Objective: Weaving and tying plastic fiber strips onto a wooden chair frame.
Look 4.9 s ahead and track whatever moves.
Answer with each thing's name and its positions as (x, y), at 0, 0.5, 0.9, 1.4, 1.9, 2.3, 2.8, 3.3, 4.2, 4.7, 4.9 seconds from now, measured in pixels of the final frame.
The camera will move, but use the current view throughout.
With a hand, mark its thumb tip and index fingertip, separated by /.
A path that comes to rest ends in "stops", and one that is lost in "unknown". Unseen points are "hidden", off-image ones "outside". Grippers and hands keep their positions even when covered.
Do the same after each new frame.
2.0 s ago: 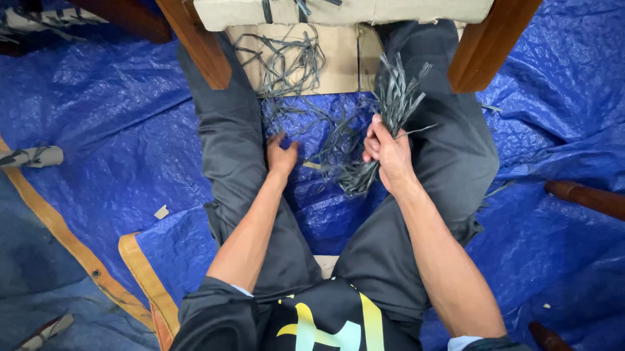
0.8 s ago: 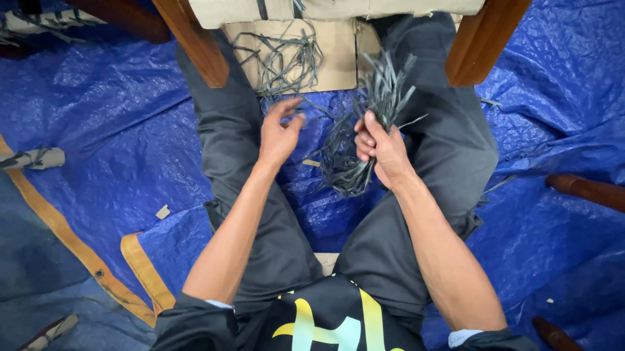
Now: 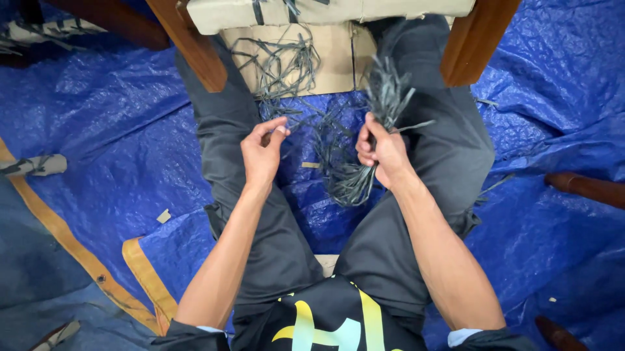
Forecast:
large bundle of dark grey plastic strips: (379, 127) (388, 127) (430, 122) (414, 138) (403, 136) (384, 121) (371, 121) (380, 124) (389, 126) (445, 125) (428, 115)
left hand: (282, 128)/(285, 121) (327, 173)/(335, 162) (313, 184)/(318, 180) (342, 159)/(343, 150) (323, 139)/(324, 123) (313, 138)/(316, 132) (345, 141)/(336, 132) (374, 164)/(370, 171) (365, 179)/(365, 170) (311, 169)/(309, 154) (330, 155)/(334, 138)
right hand: (372, 114)/(372, 137) (375, 113)/(353, 118) (429, 100)/(412, 114) (415, 119)/(412, 142) (397, 119)/(394, 143) (370, 114)/(360, 129) (354, 123)/(349, 135) (371, 109)/(367, 124) (384, 103)/(384, 128) (437, 109)/(436, 136) (418, 100)/(423, 126)

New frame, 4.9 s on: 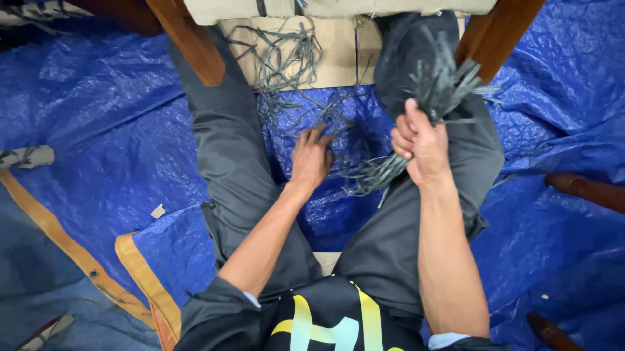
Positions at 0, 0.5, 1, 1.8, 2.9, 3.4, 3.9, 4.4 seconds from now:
large bundle of dark grey plastic strips: (425, 117) (415, 115) (401, 112) (412, 118) (409, 116) (410, 117) (385, 123) (373, 127)
single grey plastic strip: hidden hidden hidden hidden hidden (323, 114) (321, 125) (332, 134)
left hand: (326, 155)/(330, 138) (332, 145)/(334, 129) (368, 140)/(375, 114) (319, 140)/(316, 125) (326, 152)/(332, 133) (313, 125)/(315, 115) (319, 136)/(318, 128) (330, 147)/(331, 140)
right hand: (416, 102)/(420, 129) (401, 103)/(410, 129) (388, 108)/(375, 110) (403, 101)/(395, 119) (395, 106)/(390, 122) (398, 104)/(392, 121) (363, 122)/(360, 127) (351, 130)/(357, 137)

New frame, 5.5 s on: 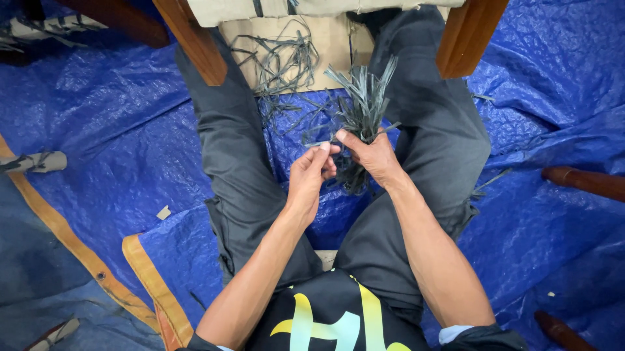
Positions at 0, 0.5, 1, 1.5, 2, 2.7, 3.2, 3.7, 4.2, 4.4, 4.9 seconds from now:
large bundle of dark grey plastic strips: (361, 127) (373, 125) (383, 124) (378, 123) (375, 123) (389, 117) (405, 119) (405, 117) (393, 125) (376, 128) (386, 127)
single grey plastic strip: (327, 140) (332, 142) (327, 148) (336, 138) (334, 132) (357, 143) hidden hidden hidden hidden hidden
left hand: (325, 147)/(337, 153) (314, 157)/(324, 164) (295, 170)/(299, 179) (307, 170)/(295, 155) (321, 153)/(330, 157) (344, 153)/(346, 142) (319, 138)/(320, 117) (319, 141)/(326, 124) (292, 113)/(296, 93) (301, 123)/(308, 104) (310, 162)/(320, 153)
right hand: (341, 135)/(347, 138) (353, 124)/(350, 129) (363, 117)/(357, 124) (360, 120)/(357, 127) (356, 119)/(348, 126) (371, 112)/(369, 128) (392, 106)/(388, 126) (400, 101)/(393, 120) (388, 105)/(379, 123) (375, 109)/(356, 121) (385, 103)/(372, 108)

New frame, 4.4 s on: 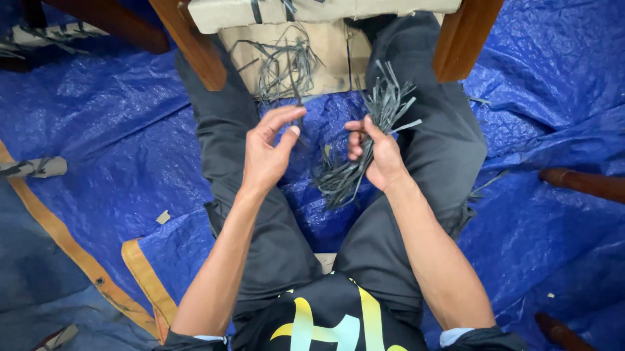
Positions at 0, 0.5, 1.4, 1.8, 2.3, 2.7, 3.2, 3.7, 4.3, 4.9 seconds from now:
large bundle of dark grey plastic strips: (371, 135) (381, 133) (373, 134) (359, 131) (372, 137) (378, 135) (476, 162) (467, 153) (444, 157) (373, 188)
left hand: (296, 130)/(303, 112) (306, 169)/(316, 160) (313, 166)/(325, 159) (320, 172)/(330, 163) (319, 177)/(329, 165) (324, 186)/(332, 177) (312, 172)/(317, 167) (330, 159)/(332, 147) (203, 186)/(203, 173) (223, 226)/(223, 214)
right hand: (369, 116)/(351, 128) (380, 110)/(367, 114) (369, 114)/(362, 128) (340, 134)/(340, 136) (367, 122)/(356, 130) (374, 117)/(368, 128) (517, 172)/(486, 169) (461, 158)/(470, 152) (438, 138)/(441, 154) (364, 171)/(373, 198)

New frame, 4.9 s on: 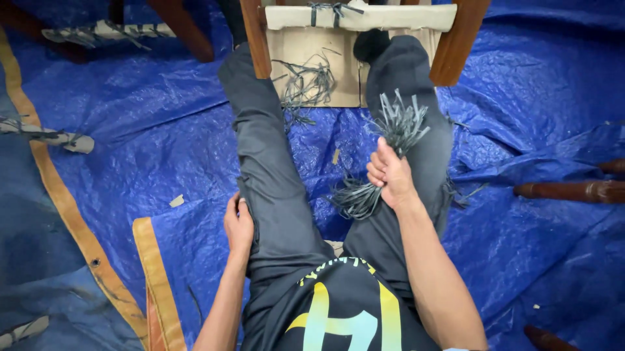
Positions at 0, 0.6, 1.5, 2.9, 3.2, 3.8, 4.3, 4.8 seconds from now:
large bundle of dark grey plastic strips: (389, 154) (374, 125) (367, 105) (362, 119) (360, 120) (391, 100) (399, 116) (389, 120)
loose tangle of grey plastic strips: (307, 84) (307, 84) (307, 84) (323, 119) (324, 119) (324, 108) (324, 108) (322, 100)
left hand: (241, 201)/(239, 192) (285, 122)/(283, 109) (308, 102)/(307, 95) (302, 111)/(308, 102) (315, 125)/(322, 119) (321, 156)/(326, 152) (317, 132)/(325, 125) (304, 95)/(305, 90)
right hand: (382, 139)/(388, 163) (366, 115)/(366, 132) (359, 95)/(362, 115) (359, 104)/(350, 119) (358, 101)/(336, 106) (392, 82)/(382, 94) (390, 108)/(390, 113) (381, 111)/(372, 115)

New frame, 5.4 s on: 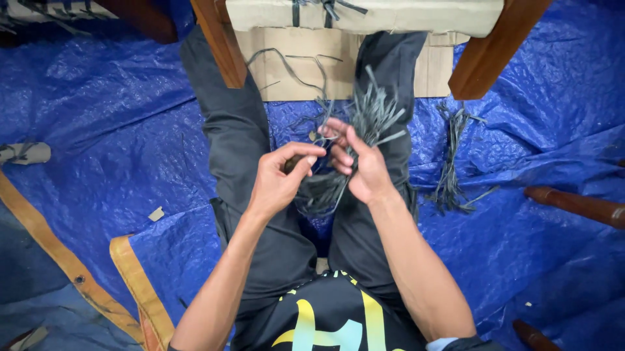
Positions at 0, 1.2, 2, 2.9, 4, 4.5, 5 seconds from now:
large bundle of dark grey plastic strips: (359, 146) (360, 143) (376, 165) (395, 171) (475, 177) (446, 165) (438, 168)
long grey plastic strip: hidden hidden (332, 144) (166, 140) (70, 145) hidden hidden
left hand: (312, 158)/(320, 151) (338, 152)/(334, 143) (305, 125)/(316, 142) (30, 74)/(69, 95) (41, 194)/(54, 199) unknown
right hand: (351, 128)/(331, 122) (336, 152)/(334, 153) (365, 168)/(358, 167) (390, 153)/(379, 146) (500, 144)/(487, 144) (445, 145)/(433, 141) (436, 152)/(426, 149)

